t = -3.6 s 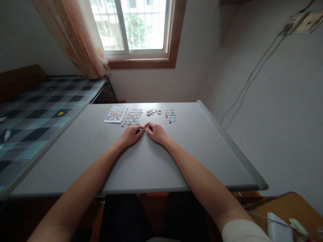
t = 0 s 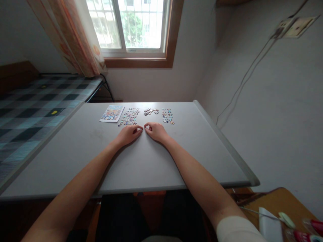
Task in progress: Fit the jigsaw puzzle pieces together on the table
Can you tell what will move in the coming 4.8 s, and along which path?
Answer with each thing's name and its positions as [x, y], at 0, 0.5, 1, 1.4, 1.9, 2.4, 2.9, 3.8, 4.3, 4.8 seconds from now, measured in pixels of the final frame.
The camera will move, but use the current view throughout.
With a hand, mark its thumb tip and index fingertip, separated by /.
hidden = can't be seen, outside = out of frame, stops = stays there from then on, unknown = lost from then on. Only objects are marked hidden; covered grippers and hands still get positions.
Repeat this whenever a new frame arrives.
light blue jigsaw puzzle piece: hidden hidden hidden hidden [156, 113] [159, 116] [145, 126] [144, 130] stops
right hand: [146, 129]/[144, 128] [146, 129]/[144, 128] [149, 125]/[146, 123] [155, 113]/[158, 111] [156, 113]/[157, 114] [158, 117]/[158, 116] [148, 126]/[146, 124] [146, 129]/[143, 128] stops

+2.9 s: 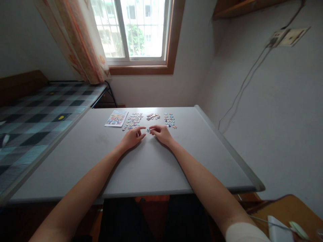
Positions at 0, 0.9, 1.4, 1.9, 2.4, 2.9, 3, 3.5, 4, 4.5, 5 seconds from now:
light blue jigsaw puzzle piece: [148, 130] [148, 134] [147, 132] [146, 132] [147, 133] [146, 133] [146, 134] [146, 133] [147, 133] [155, 123] [180, 115]
left hand: [145, 135]/[146, 130] [148, 137]/[146, 135] [147, 135]/[145, 134] [148, 135]/[143, 136] [148, 135]/[143, 136] [148, 137]/[144, 137] [148, 137]/[144, 138] [147, 137]/[145, 137] [145, 137]/[146, 136] stops
right hand: [151, 131]/[149, 129] [150, 134]/[146, 133] [149, 132]/[148, 131] [148, 134]/[146, 133] [149, 133]/[146, 132] [148, 135]/[146, 134] [148, 134]/[147, 134] [147, 133]/[147, 133] [148, 134]/[147, 133] [156, 123]/[155, 124] [180, 113]/[179, 112]

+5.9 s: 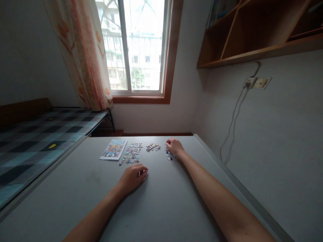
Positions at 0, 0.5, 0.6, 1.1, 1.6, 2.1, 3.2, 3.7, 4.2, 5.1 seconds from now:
multicolored jigsaw puzzle piece: [158, 148] [158, 147] [159, 148] [158, 146] [147, 166] [147, 166] [146, 168] stops
left hand: [146, 171]/[147, 173] [146, 172]/[148, 174] [146, 171]/[148, 174] [146, 171]/[148, 170] [145, 173]/[147, 168] [144, 169]/[145, 167] [144, 171]/[144, 172] stops
right hand: [167, 143]/[166, 144] [158, 147]/[159, 147] [159, 147]/[159, 147] [158, 147]/[157, 144] [146, 169]/[146, 164] [148, 166]/[145, 166] [149, 169]/[144, 167] stops

